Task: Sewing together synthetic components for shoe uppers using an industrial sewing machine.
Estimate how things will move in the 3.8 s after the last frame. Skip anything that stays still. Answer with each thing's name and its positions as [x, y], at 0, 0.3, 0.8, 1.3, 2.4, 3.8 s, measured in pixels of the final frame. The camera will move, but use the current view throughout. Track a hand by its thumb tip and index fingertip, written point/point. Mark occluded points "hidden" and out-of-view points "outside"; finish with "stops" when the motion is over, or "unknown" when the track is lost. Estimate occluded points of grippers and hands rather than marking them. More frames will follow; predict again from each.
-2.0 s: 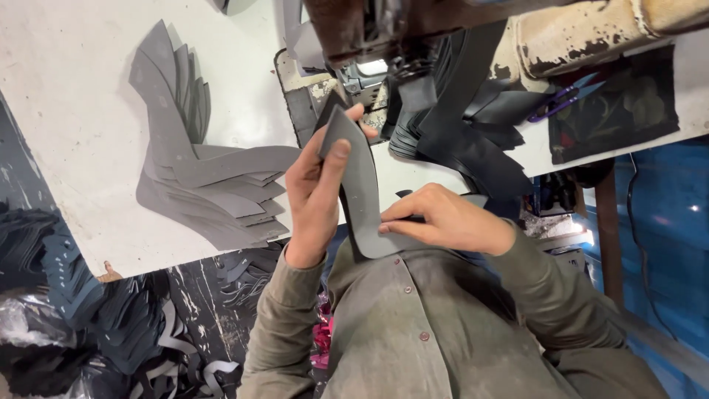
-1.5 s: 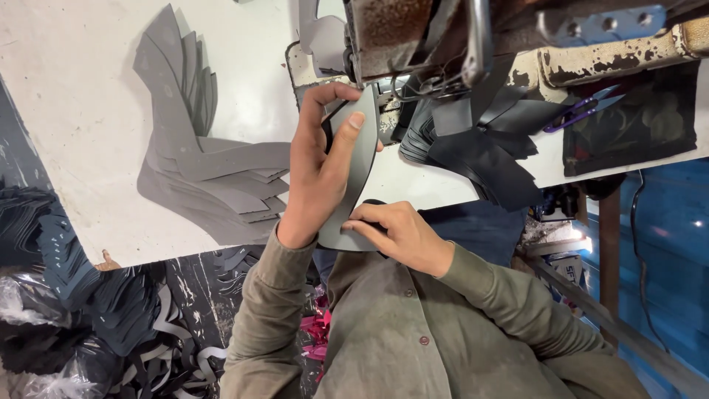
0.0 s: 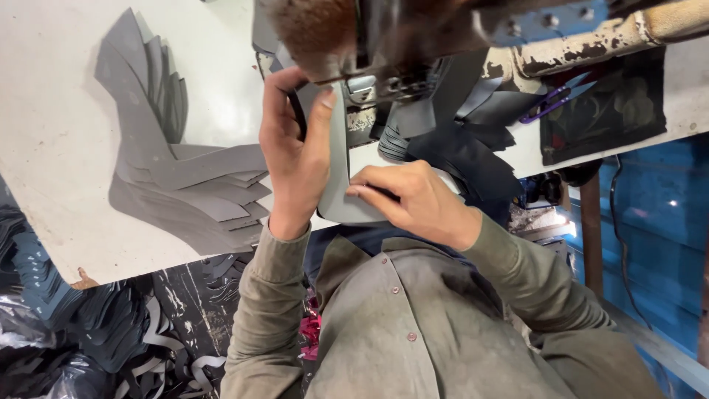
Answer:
gray curved shoe panel: [337, 172] [345, 151] [355, 125] [357, 156] [343, 145] hidden
gray curved shoe panel: [153, 166] [153, 166] [153, 166] [153, 166] [153, 166] [171, 153]
left hand: [332, 100]/[316, 79] [337, 133]/[318, 98] [340, 130]/[314, 96] [316, 91]/[300, 57] [329, 105]/[324, 82] [199, 157]/[160, 160]
right hand: [355, 195]/[358, 190] [362, 163]/[364, 158] [391, 125]/[372, 104] [359, 133]/[362, 124] [359, 147]/[352, 146] [455, 128]/[475, 132]

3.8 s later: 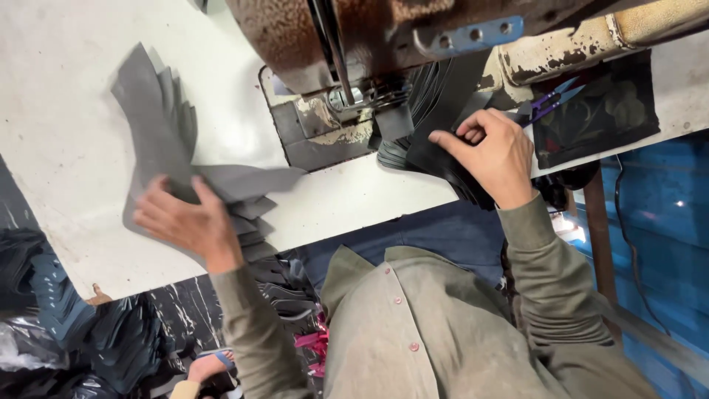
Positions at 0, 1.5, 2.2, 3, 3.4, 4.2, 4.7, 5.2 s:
gray curved shoe panel: [172, 168] [325, 199] [309, 199] [319, 153] [318, 154] [340, 128] [329, 165] [314, 142]
left hand: [198, 171]/[161, 176] [323, 157]/[313, 124] [314, 128]/[296, 96] [341, 165]/[316, 136] [341, 166]/[313, 132] [309, 108]/[286, 78] [309, 111]/[297, 90] [305, 136]/[293, 104]
right hand: [441, 130]/[462, 133] [339, 242]/[337, 239] [334, 223]/[333, 219] [353, 152]/[350, 140] [354, 148]/[354, 143] [371, 128]/[366, 112] [343, 156]/[339, 157] [334, 145]/[330, 147]

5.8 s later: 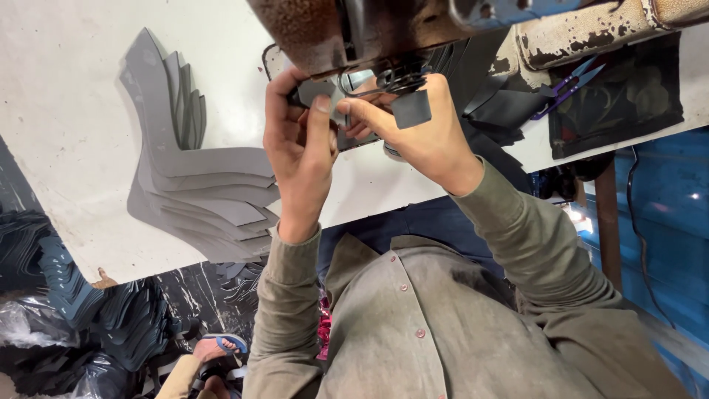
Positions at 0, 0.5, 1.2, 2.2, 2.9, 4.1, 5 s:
gray curved shoe panel: [165, 157] [165, 157] [179, 146] [192, 230] [215, 232] [345, 224] [337, 186]
black curved shoe panel: hidden [466, 110] [494, 106] hidden hidden hidden hidden
left hand: [321, 101]/[310, 73] [295, 80]/[280, 58] [191, 163]/[161, 149] [187, 238]/[193, 230] [206, 230]/[214, 220] [320, 165]/[325, 129] [327, 117]/[327, 89]
right hand: [352, 108]/[346, 104] [432, 113]/[449, 98] [487, 120]/[490, 111] [381, 23]/[366, 12] [408, 22]/[391, 33] [367, 248]/[363, 244] [347, 228]/[345, 227]

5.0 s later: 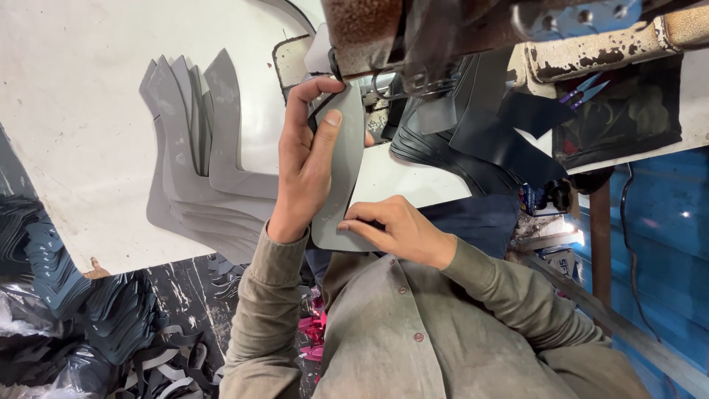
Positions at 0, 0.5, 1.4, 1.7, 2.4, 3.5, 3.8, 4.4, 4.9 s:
gray curved shoe panel: [341, 183] [336, 176] [346, 176] [351, 154] [367, 112] [339, 128] [332, 96] hidden hidden
gray curved shoe panel: [226, 172] [226, 172] [226, 172] [226, 172] [226, 172] [226, 172] [226, 172] [226, 172] [220, 155]
black curved shoe panel: [479, 133] [479, 133] [479, 133] [479, 133] [479, 133] [479, 133] [479, 133] [479, 133] [508, 119]
left hand: [334, 114]/[335, 86] [333, 91]/[325, 66] [345, 105]/[329, 72] [345, 124]/[328, 90] [345, 109]/[323, 77] [332, 132]/[322, 100] [333, 100]/[323, 75] [308, 81]/[290, 55] [232, 167]/[210, 157]
right hand: [347, 226]/[344, 226] [349, 215]/[351, 210] [363, 198]/[363, 192] [373, 170]/[371, 165] [404, 108]/[395, 89] [357, 141]/[352, 143] [359, 116]/[354, 112] [471, 114]/[489, 100] [508, 112]/[518, 121]

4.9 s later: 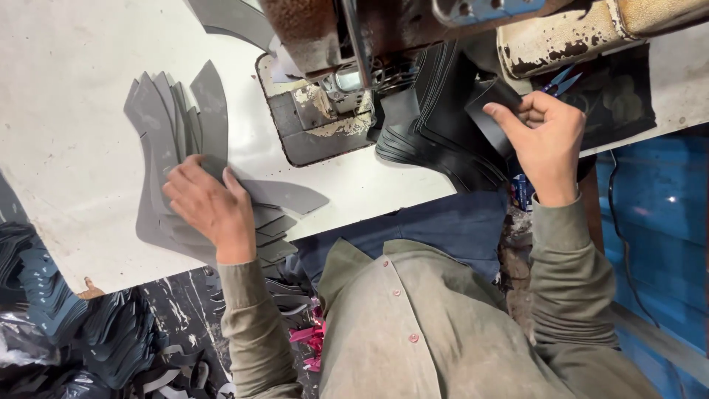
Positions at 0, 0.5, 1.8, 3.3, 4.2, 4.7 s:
gray curved shoe panel: [215, 161] [223, 185] [338, 188] [336, 134] [345, 157] [329, 128]
black curved shoe panel: [493, 111] [396, 150] hidden hidden hidden hidden
left hand: [228, 173]/[206, 163] [234, 196]/[240, 196] [337, 130]/[330, 102] [349, 148]/[329, 120] [326, 121]/[306, 90] [328, 134]/[315, 106]
right hand: [494, 105]/[505, 114] [408, 162]/[404, 156] [343, 228]/[345, 226] [367, 136]/[372, 124] [356, 144]/[352, 145] [350, 139]/[346, 140]

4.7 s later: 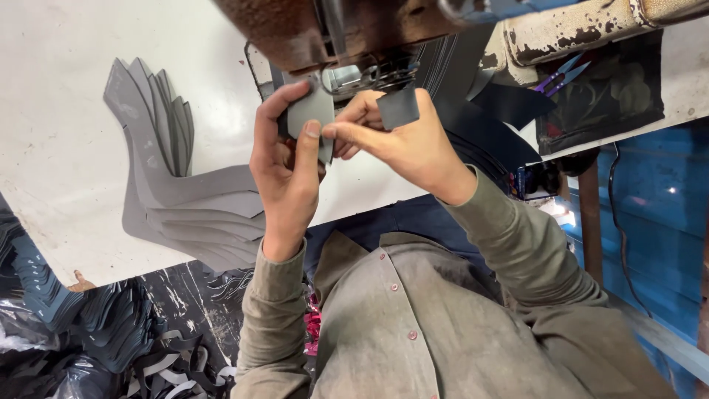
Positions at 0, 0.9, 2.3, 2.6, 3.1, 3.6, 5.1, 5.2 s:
gray curved shoe panel: [166, 183] [166, 183] [320, 201] [336, 216] [327, 187] [323, 178] [344, 113] [352, 121]
left hand: [314, 122]/[298, 91] [268, 72]/[249, 42] [298, 184]/[313, 166] [315, 157]/[319, 115] [320, 123]/[312, 89] [330, 114]/[298, 69] [319, 110]/[293, 78] [306, 94]/[286, 67]
right hand: [337, 127]/[333, 128] [442, 100]/[473, 82] [349, 219]/[354, 213] [364, 240]/[359, 237] [339, 222]/[336, 222] [341, 207]/[342, 204] [384, 115]/[375, 96] [368, 121]/[363, 104]

